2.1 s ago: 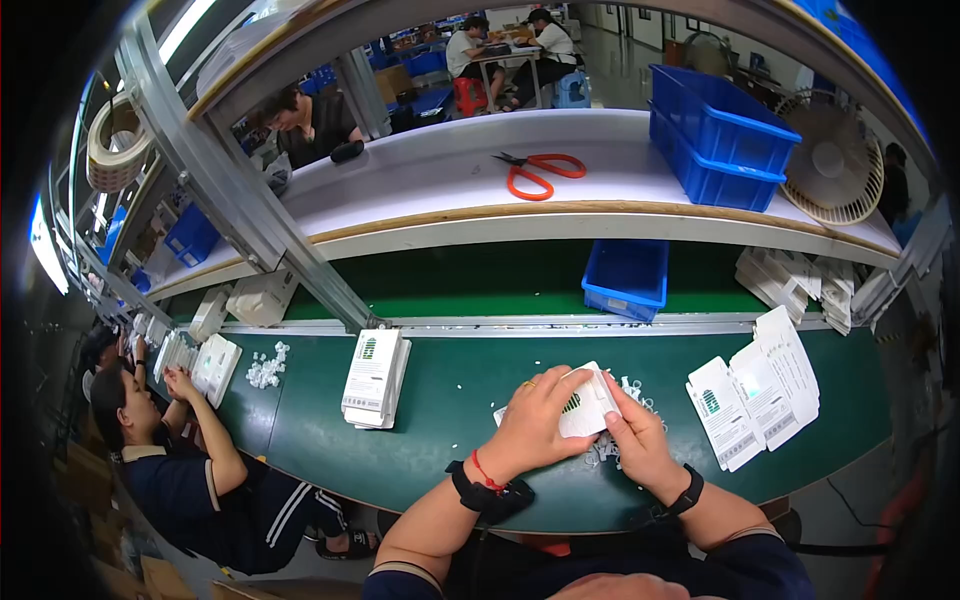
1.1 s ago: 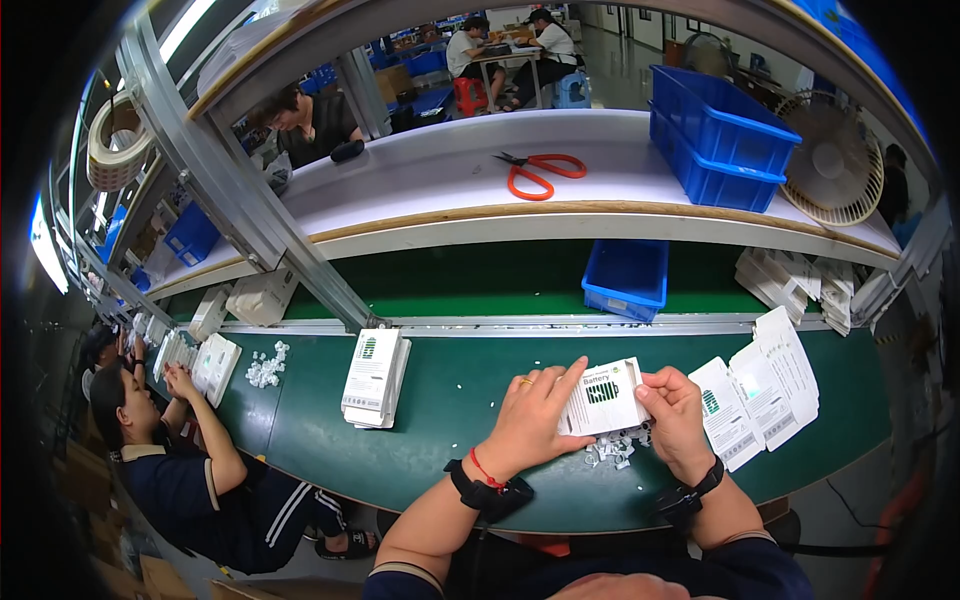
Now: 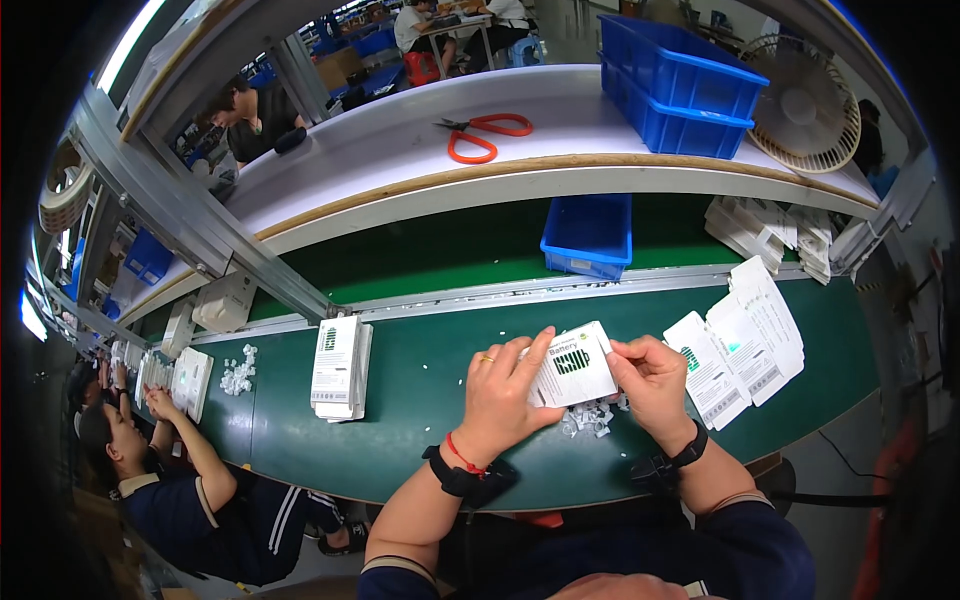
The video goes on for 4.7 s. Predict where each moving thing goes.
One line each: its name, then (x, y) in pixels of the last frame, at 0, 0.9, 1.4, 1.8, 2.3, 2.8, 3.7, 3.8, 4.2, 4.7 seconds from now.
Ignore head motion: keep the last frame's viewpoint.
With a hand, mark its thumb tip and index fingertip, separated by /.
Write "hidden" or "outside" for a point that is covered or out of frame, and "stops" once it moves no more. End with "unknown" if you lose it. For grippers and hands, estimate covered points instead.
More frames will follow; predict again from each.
white battery packaging box: (558, 371) (545, 370) (444, 327) (331, 360) (325, 367) stops
white battery packaging box: (705, 367) (705, 367) (705, 367) (695, 360) (674, 366) (677, 353) (589, 402) (589, 402) (580, 412) (591, 395)
small white plastic clip: hidden hidden hidden hidden hidden (525, 367) (548, 368) (550, 370) (562, 384) (549, 367)
left hand: (550, 405)/(548, 333) (544, 403)/(536, 330) (473, 351)/(408, 301) (359, 363)/(313, 345) (536, 382)/(537, 359) (529, 372)/(522, 364) (540, 377)/(540, 368) (542, 382)/(545, 371) (556, 392)/(571, 375) (539, 381)/(544, 371)
right hand: (607, 361)/(606, 356) (598, 382)/(594, 356) (608, 360)/(637, 291) (696, 365)/(715, 306) (658, 378)/(679, 315) (675, 355)/(696, 293) (595, 381)/(584, 375) (594, 382)/(582, 376) (575, 392)/(572, 379) (596, 370)/(596, 368)

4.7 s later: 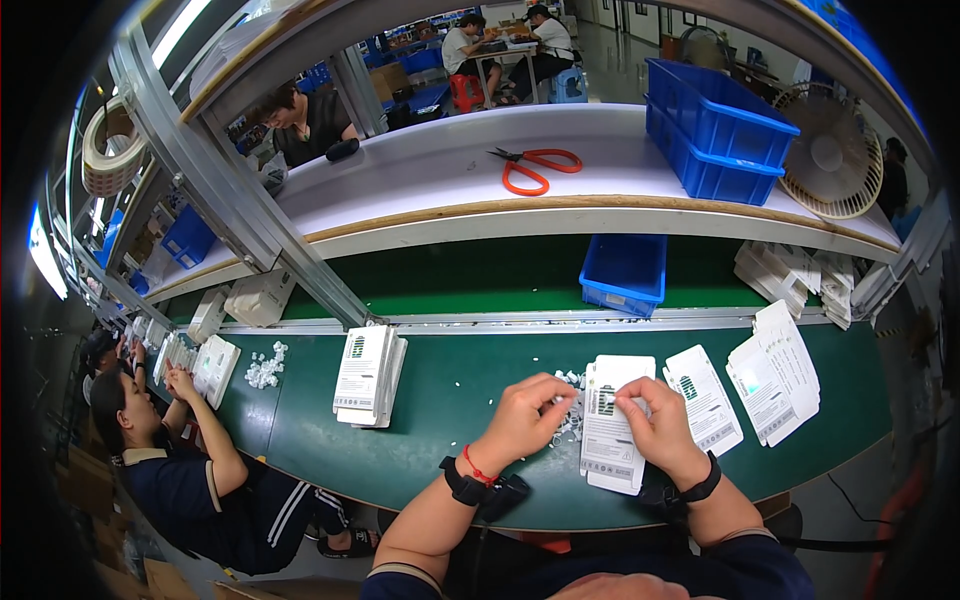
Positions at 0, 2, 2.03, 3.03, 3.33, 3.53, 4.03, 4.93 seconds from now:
white battery packaging box: (617, 423) (602, 440) (602, 440) (601, 438) (602, 441) (602, 441) (597, 446) (583, 456)
small white plastic clip: (578, 394) (592, 416) (592, 416) (592, 414) (595, 417) (596, 418) hidden hidden
left hand: (567, 407)/(573, 398) (588, 422)/(587, 414) (589, 423)/(587, 414) (585, 423)/(583, 419) (588, 425)/(585, 422) (589, 426)/(588, 422) (577, 409)/(576, 406) (575, 401)/(575, 403)
right hand: (623, 401)/(622, 399) (603, 424)/(608, 419) (603, 423)/(608, 419) (601, 420)/(605, 417) (603, 422)/(605, 420) (605, 422)/(608, 420) (597, 429)/(589, 403) (586, 438)/(580, 423)

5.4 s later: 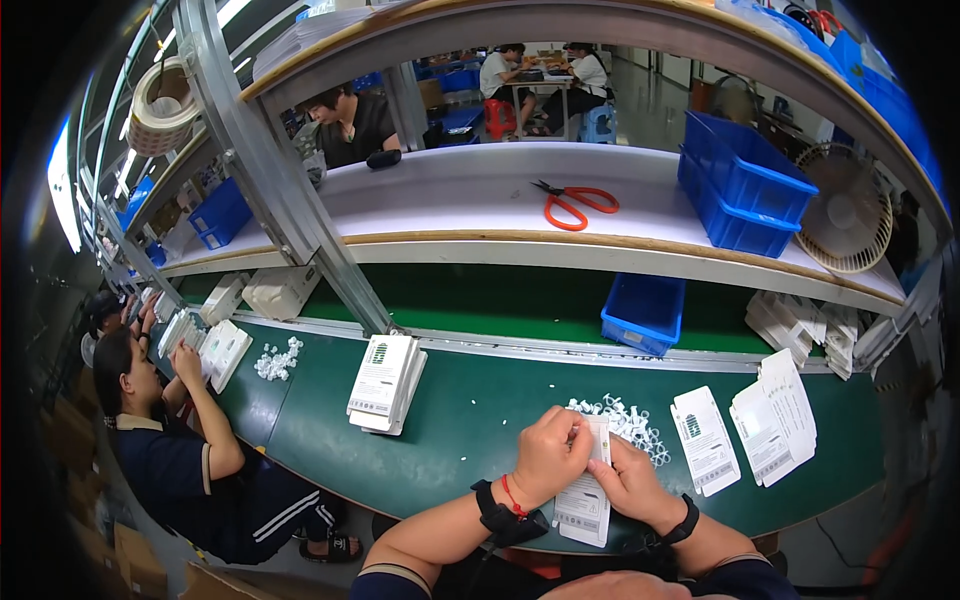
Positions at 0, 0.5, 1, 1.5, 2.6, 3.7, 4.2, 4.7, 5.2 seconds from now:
white battery packaging box: (586, 480) (599, 494) (606, 496) (598, 490) (577, 455) (589, 472) (594, 473) (611, 448) (608, 437)
left hand: (584, 423)/(579, 424) (597, 442)/(593, 441) (607, 459)/(605, 431) (612, 463)/(610, 426) (543, 444)/(616, 412) (576, 492)/(627, 433) (594, 484)/(623, 415) (604, 455)/(608, 456) (595, 441)/(603, 450)
right hand: (590, 465)/(586, 445) (614, 446)/(603, 440) (614, 452)/(631, 439) (626, 445)/(648, 432) (601, 468)/(593, 458) (610, 467)/(614, 456) (613, 465)/(611, 456) (634, 433)/(624, 427) (613, 464)/(599, 453)

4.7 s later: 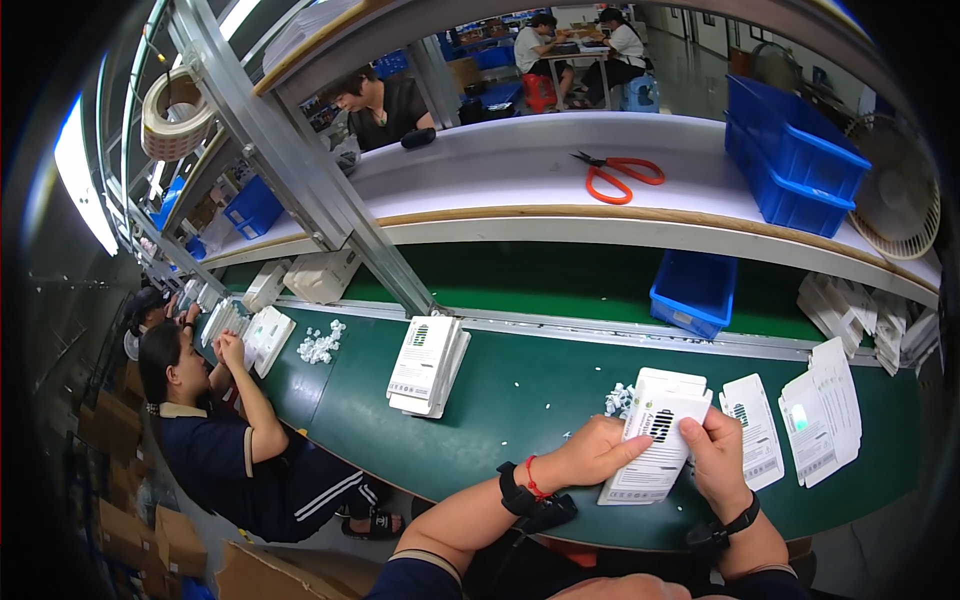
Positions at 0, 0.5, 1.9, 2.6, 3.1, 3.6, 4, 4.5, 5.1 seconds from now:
white battery packaging box: (655, 438) (654, 426) (635, 430) (622, 413) (615, 423) (611, 433) (613, 436) (641, 419) (642, 423)
left hand: (647, 445)/(652, 446) (640, 430)/(648, 439) (632, 442)/(631, 394) (629, 446)/(635, 368) (634, 454)/(644, 389) (629, 460)/(658, 396) (633, 464)/(660, 390) (632, 452)/(643, 379) (632, 456)/(647, 379)
right hand: (680, 424)/(670, 417) (656, 456)/(643, 443) (690, 407)/(675, 437) (665, 429)/(639, 427) (657, 440)/(660, 398) (649, 441)/(654, 430) (654, 438)/(661, 423) (699, 409)/(704, 412) (696, 423)/(696, 414)

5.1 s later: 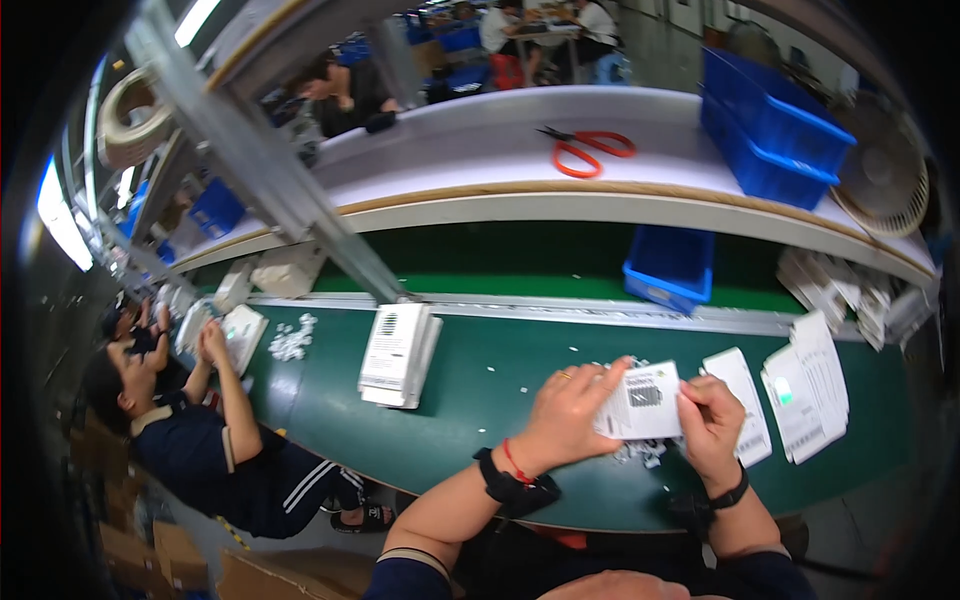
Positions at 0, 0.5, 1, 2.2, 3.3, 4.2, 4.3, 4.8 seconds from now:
white battery packaging box: (624, 403) (622, 391) (631, 395) (375, 348) stops
white battery packaging box: (741, 403) (741, 403) (741, 403) (735, 408) (642, 431) (640, 442) (637, 444) (624, 452)
small white plastic clip: hidden hidden hidden hidden (608, 387) (627, 421) (623, 422) hidden
left hand: (616, 437)/(627, 358) (621, 428)/(614, 350) (627, 428)/(621, 351) (587, 403)/(594, 382) (598, 392)/(600, 386) (626, 427)/(625, 416) (621, 425)/(619, 416) (609, 406)/(605, 408)
right hand: (680, 402)/(680, 392) (643, 427)/(667, 369) (658, 421)/(675, 365) (731, 396)/(756, 349) (633, 422)/(634, 401) (634, 427)/(633, 419) (632, 429)/(631, 405) (622, 439)/(618, 416)

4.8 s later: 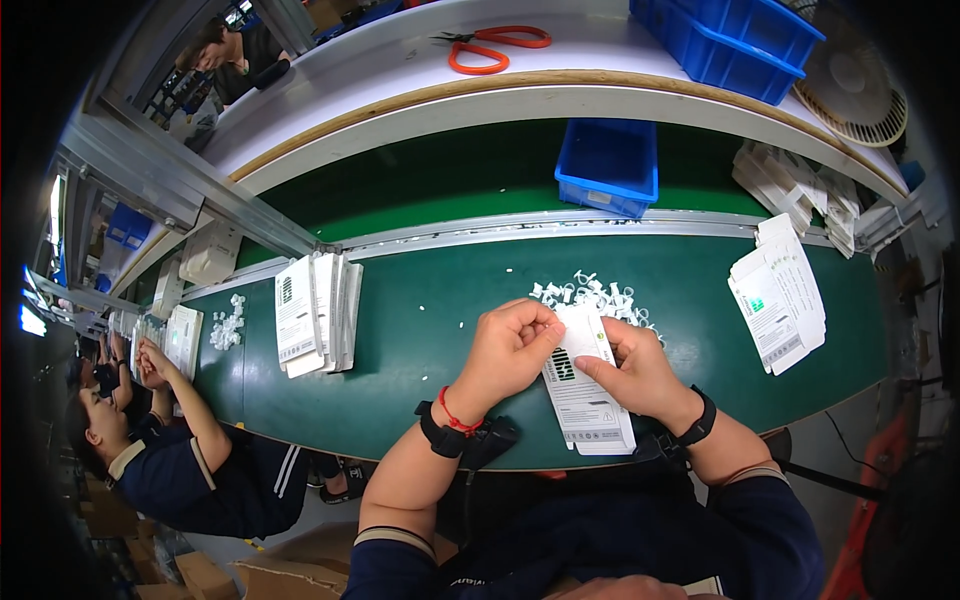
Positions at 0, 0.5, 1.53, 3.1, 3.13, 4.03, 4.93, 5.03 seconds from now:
white battery packaging box: (583, 381) (585, 381) (589, 402) (569, 373) (567, 369) (549, 365) (583, 330) (588, 325)
left hand: (559, 329)/(554, 332) (556, 329)/(553, 335) (580, 354)/(577, 352) (569, 337)/(567, 327) (565, 333)/(563, 324) (483, 392)/(596, 306) (553, 332)/(582, 329) (560, 329)/(585, 344)
right hand: (579, 365)/(570, 339) (578, 365)/(563, 328) (595, 347)/(592, 339) (602, 329)/(594, 319) (603, 328)/(593, 318) (580, 386)/(556, 376) (599, 365)/(583, 364) (604, 358)/(586, 357)

